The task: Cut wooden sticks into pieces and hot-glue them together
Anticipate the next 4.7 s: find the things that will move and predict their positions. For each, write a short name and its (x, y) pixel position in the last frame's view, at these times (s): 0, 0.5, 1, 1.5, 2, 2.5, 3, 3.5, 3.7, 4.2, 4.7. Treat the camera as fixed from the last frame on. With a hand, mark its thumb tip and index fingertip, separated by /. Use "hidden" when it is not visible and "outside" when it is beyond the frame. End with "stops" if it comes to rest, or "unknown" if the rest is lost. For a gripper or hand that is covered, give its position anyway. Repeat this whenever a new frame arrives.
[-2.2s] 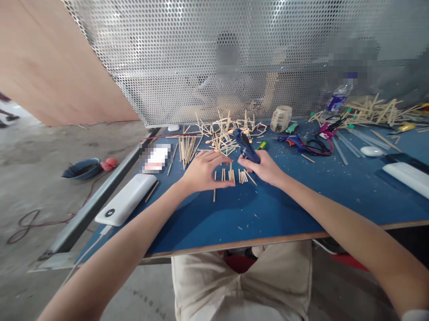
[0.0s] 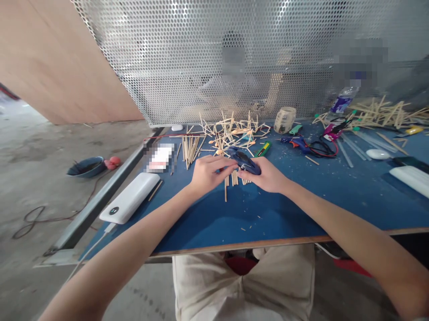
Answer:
blue pipe cutter: (245, 161) (263, 141) (266, 138) (264, 139) (259, 143) (257, 145) (285, 133) (282, 134) (279, 135) (278, 133) (276, 135)
long wooden stick: hidden hidden hidden (244, 150) (247, 158) (244, 166) (222, 176) (165, 190) stops
left hand: (236, 168)/(237, 167) (204, 146)/(203, 145) unknown
right hand: (238, 175)/(245, 178) (251, 154)/(255, 158) (254, 149)/(255, 156) (249, 154)/(249, 158) (247, 157)/(247, 158) (245, 162)/(245, 164) (261, 145)/(265, 147) (260, 147)/(264, 149) (259, 147)/(261, 150) (259, 146)/(259, 153) (256, 148)/(258, 153)

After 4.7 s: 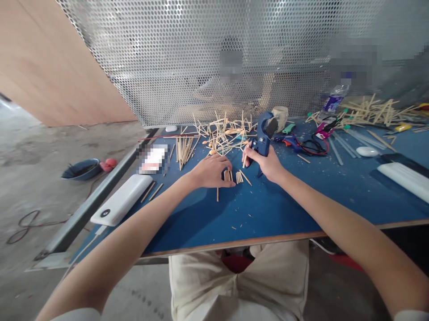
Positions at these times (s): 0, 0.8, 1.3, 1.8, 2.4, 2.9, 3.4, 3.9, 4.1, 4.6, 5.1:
blue pipe cutter: (263, 136) (258, 137) (256, 138) (256, 139) (254, 139) (255, 139) (258, 141) (262, 140) (262, 140) (259, 142) (265, 139)
wooden stick: (245, 160) (244, 160) (244, 161) (243, 161) (242, 163) (242, 163) (242, 161) (241, 159) (241, 158) (237, 158) (234, 155)
short wooden stick piece: hidden (237, 176) (236, 176) (231, 167) (227, 163) (226, 163) hidden hidden hidden hidden (233, 156)
left hand: (235, 186)/(231, 171) (239, 179)/(238, 171) (243, 179)/(237, 177) (234, 168)/(230, 167) (229, 164)/(227, 160) (228, 161)/(225, 163) (239, 161)/(240, 159) (238, 158)/(236, 159) (241, 160)/(241, 160) (244, 163)/(243, 163) (238, 156)/(235, 157)

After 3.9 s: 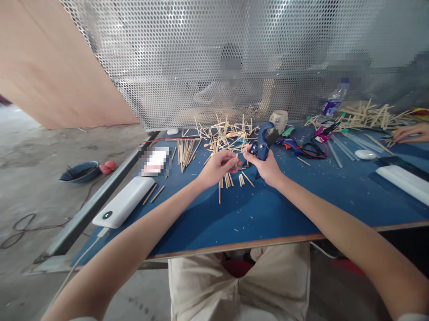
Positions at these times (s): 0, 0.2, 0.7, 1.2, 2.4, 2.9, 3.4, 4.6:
blue pipe cutter: (263, 143) (263, 143) (260, 145) (266, 142) (253, 132) (251, 137) (250, 144) (250, 159)
wooden stick: (243, 161) (243, 160) (239, 160) (236, 157) (239, 162) (241, 164) (232, 157) (231, 157)
left hand: (239, 160)/(238, 161) (243, 162)/(242, 163) (246, 165)/(244, 165) (240, 159)/(237, 159) (242, 168)/(245, 170) (245, 170)/(249, 170) (235, 164)/(238, 164) (234, 163)/(236, 166)
right hand: (244, 153)/(244, 154) (243, 155)/(244, 154) (240, 157)/(241, 155) (249, 150)/(247, 151) (244, 151)/(244, 155) (242, 156)/(244, 158) (254, 157)/(249, 152) (255, 168)/(249, 165)

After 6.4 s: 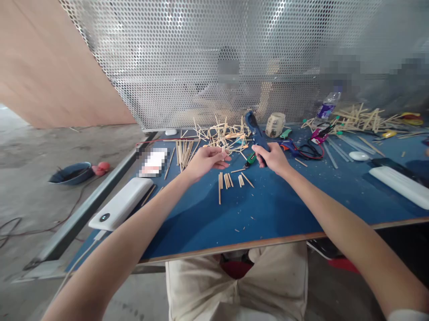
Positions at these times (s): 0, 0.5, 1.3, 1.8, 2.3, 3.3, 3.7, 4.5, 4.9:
blue pipe cutter: (257, 136) (247, 143) (247, 144) (248, 145) (246, 141) (249, 142) (241, 150) stops
wooden stick: (223, 152) (231, 157) hidden hidden hidden (164, 196) stops
short wooden stick piece: (223, 153) (230, 158) hidden hidden hidden hidden hidden hidden hidden
left hand: (228, 154)/(229, 155) (234, 161)/(234, 162) (241, 174)/(234, 163) (243, 173)/(238, 163) (219, 176)/(221, 169) (233, 185)/(229, 171) (235, 188)/(230, 176) (237, 190)/(230, 177) (234, 173)/(232, 170)
right hand: (252, 147)/(258, 159) (244, 159)/(248, 162) (242, 159)/(244, 163) (241, 161)/(243, 164) (241, 160)/(240, 160) (251, 156)/(254, 156) (247, 160)/(253, 161) (245, 165)/(250, 165) (244, 163)/(249, 164)

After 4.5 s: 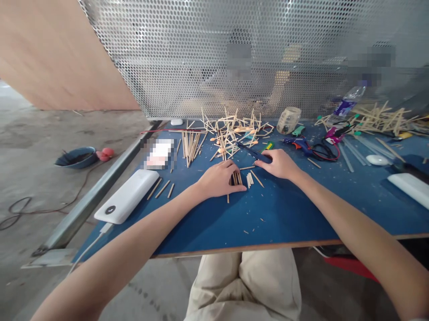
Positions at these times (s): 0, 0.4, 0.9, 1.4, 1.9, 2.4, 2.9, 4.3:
blue pipe cutter: (255, 152) (258, 151) (263, 152) (284, 156) (292, 160) stops
left hand: (247, 189)/(239, 174) (245, 171)/(242, 167) (246, 176)/(246, 172) (249, 182)/(245, 170) (248, 181)/(245, 170) (246, 192)/(241, 173) (247, 191)/(242, 175) (240, 191)/(234, 173)
right hand: (256, 163)/(260, 162) (256, 161)/(260, 161) (260, 162)/(263, 157) (276, 165)/(286, 153) (253, 162)/(250, 161) (251, 165)/(252, 165) (253, 164)/(254, 165) (246, 190)/(241, 172)

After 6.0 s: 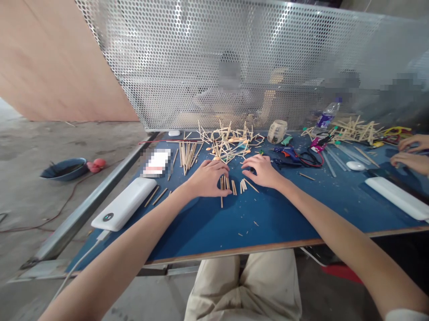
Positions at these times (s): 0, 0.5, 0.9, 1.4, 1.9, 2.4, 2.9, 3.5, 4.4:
left hand: (232, 193)/(229, 179) (235, 196)/(231, 182) (236, 196)/(231, 181) (238, 199)/(233, 179) (237, 195)/(232, 178) (235, 194)/(233, 177) (236, 196)/(233, 179) (228, 201)/(231, 173) (229, 194)/(233, 171)
right hand: (244, 172)/(243, 170) (242, 171)/(241, 170) (244, 170)/(241, 168) (244, 170)/(240, 171) (240, 177)/(235, 171) (239, 197)/(231, 171) (235, 195)/(230, 170) (270, 148)/(267, 149) (262, 156)/(260, 160)

